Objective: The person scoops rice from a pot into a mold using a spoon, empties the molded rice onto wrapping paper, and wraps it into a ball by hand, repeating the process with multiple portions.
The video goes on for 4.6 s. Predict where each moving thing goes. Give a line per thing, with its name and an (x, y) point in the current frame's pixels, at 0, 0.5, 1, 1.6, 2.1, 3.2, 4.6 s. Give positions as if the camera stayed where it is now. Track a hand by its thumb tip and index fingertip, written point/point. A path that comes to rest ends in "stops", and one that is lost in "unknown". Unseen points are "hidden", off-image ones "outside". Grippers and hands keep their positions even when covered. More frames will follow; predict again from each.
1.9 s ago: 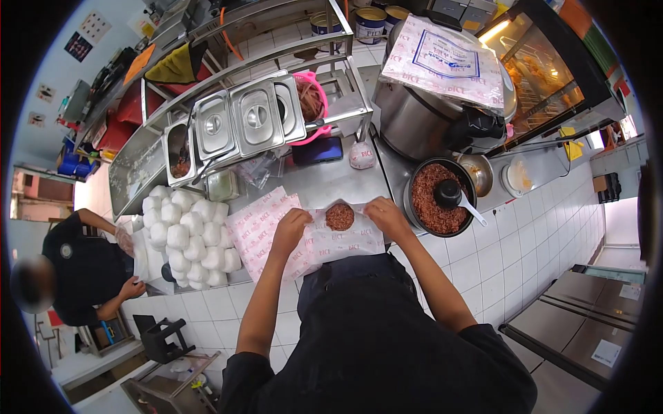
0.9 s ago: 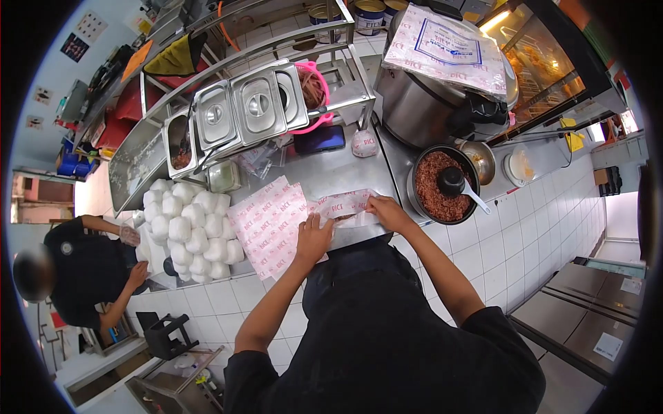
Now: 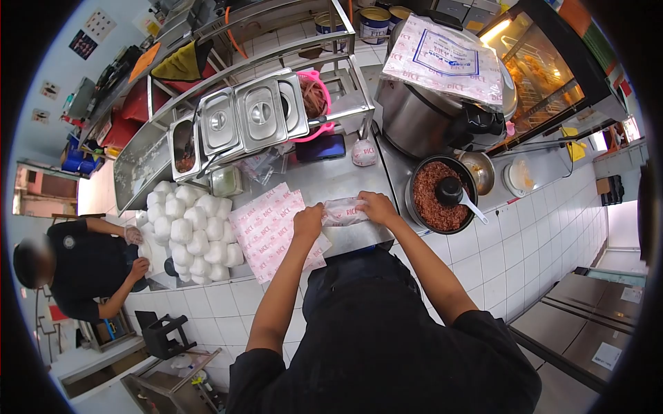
left hand: (324, 215)/(320, 211) (326, 213)/(323, 200) (328, 215)/(327, 207) (322, 212)/(319, 209) (327, 208)/(326, 205) (324, 228)/(327, 217) (331, 197)/(342, 192)
right hand: (357, 208)/(361, 204) (357, 211)/(358, 198) (358, 211)/(354, 200) (363, 206)/(363, 202) (359, 207)/(361, 204) (366, 224)/(360, 217) (359, 199)/(360, 188)

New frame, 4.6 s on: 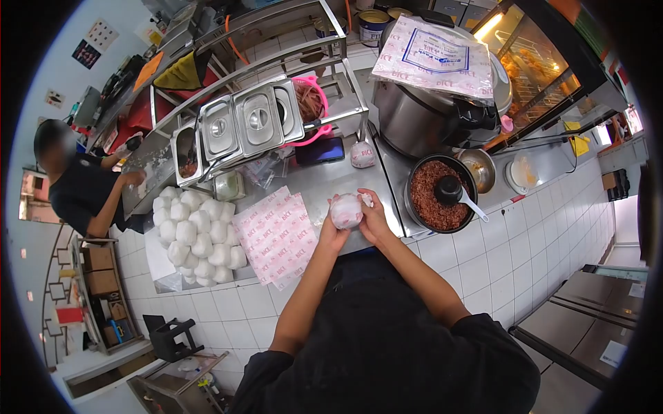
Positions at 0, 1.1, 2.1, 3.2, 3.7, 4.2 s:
pink-printed wrapping paper sheet: (345, 211) (336, 222) (365, 178) stops
pink-printed wrapping paper sheet: hidden hidden (275, 237) (275, 237) (277, 242) (297, 240)
left hand: (329, 199)/(340, 194) (313, 213)/(326, 207) (315, 211)/(327, 211) (266, 276)/(260, 279) (280, 276)/(284, 290) (286, 258)/(292, 244)
right hand: (357, 200)/(358, 189) (341, 202)/(345, 193) (356, 182)/(372, 178) (323, 250)/(320, 239) (326, 246)/(321, 244) (334, 234)/(329, 240)

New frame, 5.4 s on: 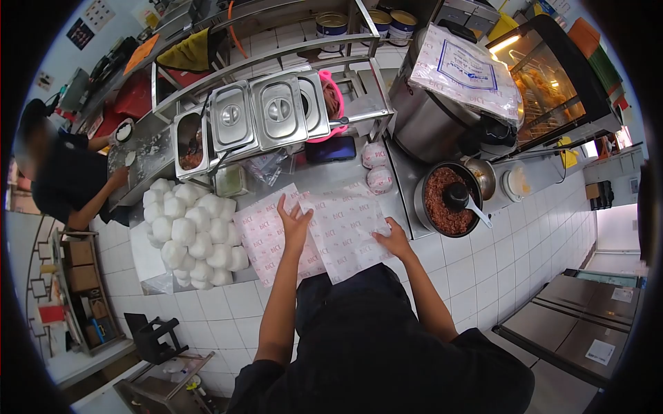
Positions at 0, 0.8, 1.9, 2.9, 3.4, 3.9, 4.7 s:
pink-printed wrapping paper sheet: (347, 233) (350, 229) (350, 228) (344, 225) (350, 216) stops
small black rice mold: (455, 196) (455, 196) (455, 196) (455, 196) (455, 196) (459, 189) (431, 193)
white rice paddle: (478, 211) (478, 211) (478, 211) (478, 211) (478, 211) (476, 204) (458, 174)
left hand: (306, 211)/(295, 198) (301, 227)/(291, 210) (344, 199)/(338, 189) (323, 187)/(323, 184) (355, 192)/(355, 176) (462, 208)/(467, 178) (451, 197)/(421, 185)
right hand: (373, 234)/(380, 222) (338, 239)/(333, 216) (383, 251)/(393, 252) (378, 249)/(387, 249) (435, 244)/(440, 241) (476, 209)/(481, 202) (471, 188)/(468, 180)

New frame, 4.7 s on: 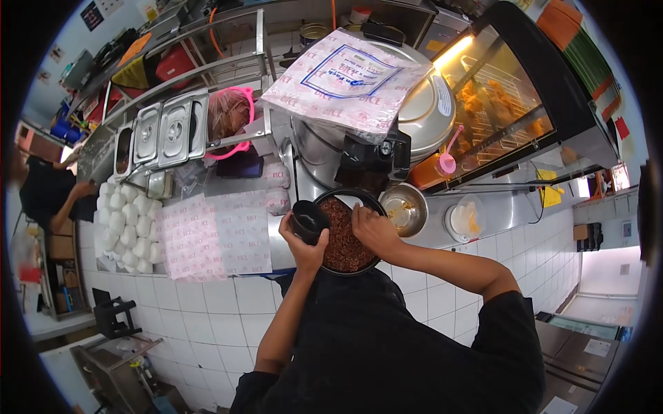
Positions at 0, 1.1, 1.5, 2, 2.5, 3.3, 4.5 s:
small black rice mold: (309, 223) (322, 243) (331, 235) (325, 226) (329, 230) (307, 234) (287, 237)
white rice paddle: (352, 204) (365, 212) (352, 211) (367, 208) (354, 212) (327, 219) (330, 249)
round portion of red rice: hidden hidden hidden hidden hidden (309, 233) (286, 238)
left hand: (326, 230)/(289, 213) (339, 257)/(318, 216) (339, 250)/(328, 217) (326, 240)/(324, 206) (325, 248)/(328, 214) (320, 248)/(301, 213) (301, 244)/(270, 221)
right hand: (365, 223)/(363, 212) (380, 226)/(381, 223) (364, 221)/(365, 217) (380, 225)/(379, 223) (364, 221)/(364, 221) (343, 232)/(347, 228) (330, 245)/(337, 239)

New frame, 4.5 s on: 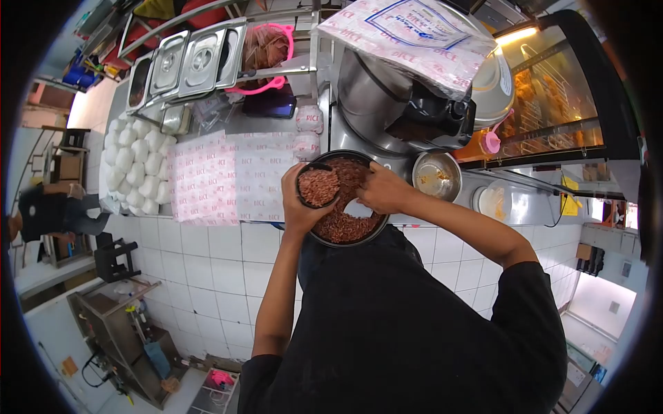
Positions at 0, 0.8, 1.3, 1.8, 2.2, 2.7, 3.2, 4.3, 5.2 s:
small black rice mold: (317, 185) (325, 215) (344, 206) (346, 196) (350, 202) (347, 199) (353, 198) (344, 201) (351, 208)
white rice paddle: (360, 206) (369, 202) (358, 196) (387, 183) (359, 210) (365, 212) (355, 196) (362, 197) (351, 201)
round portion of red rice: (318, 186) (330, 213) (342, 203) (353, 194) (352, 198) (349, 194) (357, 202) (342, 201) (355, 213)
left hand: (333, 195)/(303, 165) (335, 232)/(319, 189) (351, 222)/(341, 186) (364, 215)/(340, 179) (366, 220)/(349, 179) (365, 220)/(345, 178) (368, 221)/(328, 160) (362, 220)/(339, 185) (358, 227)/(342, 185)
right hand: (362, 201)/(370, 196) (376, 198)/(384, 198) (373, 203)/(380, 203) (408, 194)/(415, 194) (381, 213)/(381, 220) (392, 211)/(393, 213) (382, 194)/(382, 199) (386, 194)/(387, 202) (381, 192)/(382, 198)

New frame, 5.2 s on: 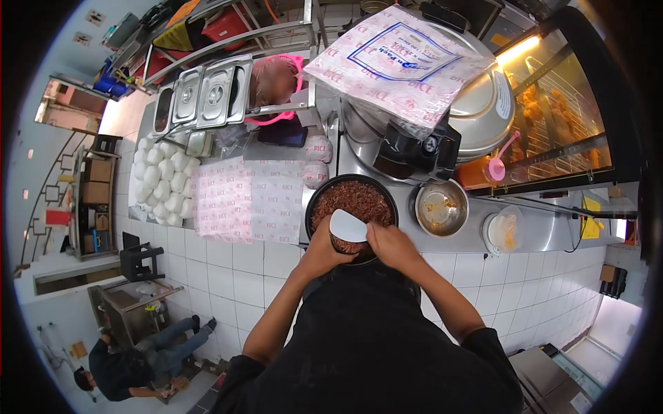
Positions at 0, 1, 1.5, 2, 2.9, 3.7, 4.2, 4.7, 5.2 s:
small black rice mold: (348, 236) (309, 232) (279, 196) (275, 199) (367, 216) stops
white rice paddle: (353, 229) (414, 219) stops
round portion of red rice: (348, 242) (278, 233) hidden hidden (231, 206) stops
left hand: (351, 255)/(339, 215) (288, 262)/(282, 205) (245, 211)/(241, 192) (242, 213)/(236, 192) (243, 210)/(240, 192) (246, 188)/(246, 183) (244, 201)/(247, 199) (249, 210)/(254, 201) (255, 240)/(251, 207)
right hand: (374, 222)/(377, 228) (311, 218)/(290, 218) (255, 201)/(267, 186) (257, 214)/(252, 196) (336, 210)/(351, 199) (275, 189)/(273, 185) (279, 207)/(275, 202) (278, 218)/(278, 207) (280, 227)/(279, 210)

